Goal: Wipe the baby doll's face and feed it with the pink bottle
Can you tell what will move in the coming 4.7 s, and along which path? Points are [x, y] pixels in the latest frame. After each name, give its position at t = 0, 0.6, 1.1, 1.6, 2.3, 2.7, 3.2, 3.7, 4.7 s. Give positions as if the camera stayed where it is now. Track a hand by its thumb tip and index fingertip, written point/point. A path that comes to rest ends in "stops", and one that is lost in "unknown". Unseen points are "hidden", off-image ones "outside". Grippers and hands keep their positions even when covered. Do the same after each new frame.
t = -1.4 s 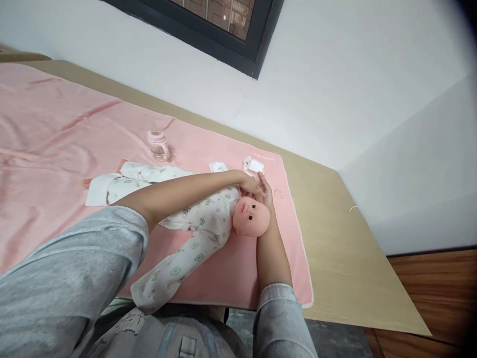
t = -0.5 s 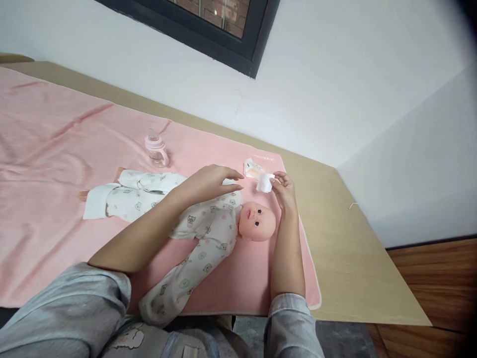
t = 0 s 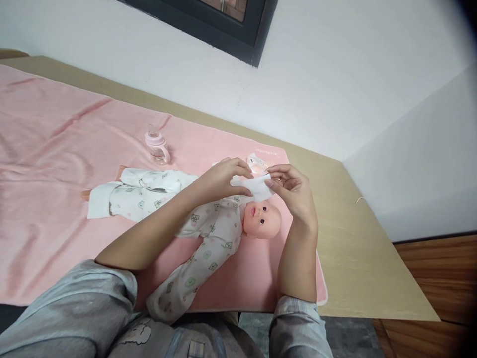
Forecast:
white wipe: [255, 188] [258, 185] [245, 186] [244, 211] [247, 210] [247, 206] [250, 203] [253, 199] [253, 209]
left hand: [253, 195]/[254, 183] [266, 192]/[264, 190] [255, 188]/[235, 189] [247, 211]/[237, 207] [246, 211]/[241, 213] [243, 205]/[239, 205] [245, 203]/[246, 207] [247, 199]/[250, 204] [247, 206]/[245, 214]
right hand: [266, 182]/[268, 171] [261, 176]/[268, 157] [272, 175]/[280, 162] [266, 188]/[269, 183] stops

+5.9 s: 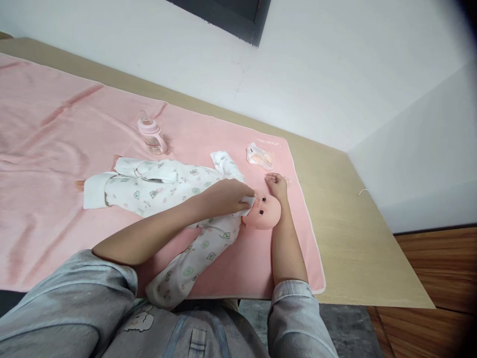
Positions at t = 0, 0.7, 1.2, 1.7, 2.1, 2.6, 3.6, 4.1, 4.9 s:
white wipe: [248, 204] [246, 200] [248, 195] [252, 193] [252, 194] [254, 199] [233, 168] [240, 167] [262, 146]
left hand: [243, 203]/[238, 206] [242, 199]/[238, 205] [243, 194]/[243, 200] [243, 192]/[251, 197] [245, 193]/[249, 198] [247, 197]/[247, 204] [229, 166]/[238, 169] [219, 157]/[225, 158] [137, 124]/[128, 110]
right hand: [266, 178]/[268, 175] [267, 178]/[268, 175] [267, 178]/[268, 175] [266, 178]/[267, 175] [266, 178]/[268, 176] [266, 178]/[267, 175] [243, 181]/[236, 178] [252, 172]/[244, 172] [266, 155]/[268, 144]

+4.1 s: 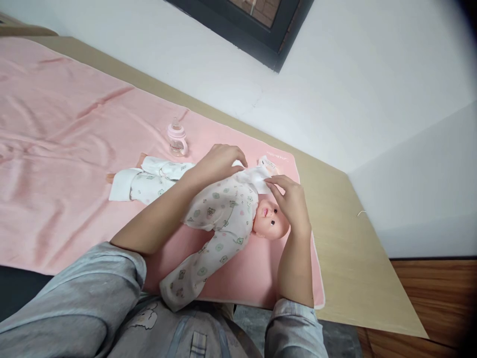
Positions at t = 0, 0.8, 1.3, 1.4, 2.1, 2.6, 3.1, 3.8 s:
white wipe: [257, 178] [274, 160] [272, 166] [272, 166] [272, 166] [272, 166] [272, 166] hidden
pink baby bottle: [177, 139] [177, 139] [176, 137] [175, 137] [178, 140] [177, 137] [212, 133] [262, 175]
clear plastic bottle cap: [294, 193] [294, 193] [294, 193] [294, 193] [293, 195] [294, 196] [303, 184] [288, 174]
left hand: [241, 167]/[245, 168] [170, 129]/[163, 115] [172, 142]/[166, 118] [173, 144]/[168, 119] [182, 149]/[174, 127] [183, 146]/[178, 128] [220, 145]/[218, 121] [263, 188]/[273, 154]
right hand: [270, 184]/[262, 183] [279, 169]/[281, 159] [295, 176]/[292, 172] [298, 180]/[295, 175] [286, 195]/[300, 190] [288, 196]/[303, 191] [295, 182]/[307, 178] [276, 185]/[302, 160]

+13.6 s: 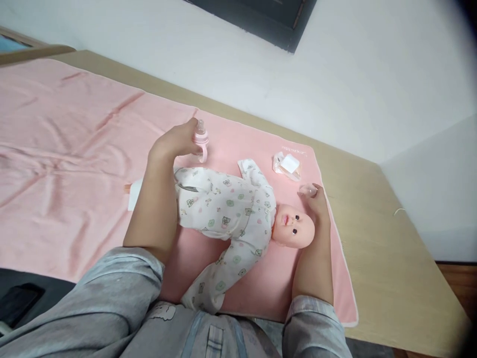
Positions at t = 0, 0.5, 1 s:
pink baby bottle: [200, 141] [192, 145] [189, 144]
left hand: [200, 153]/[201, 131] [194, 152]/[187, 133] [196, 150]/[174, 122]

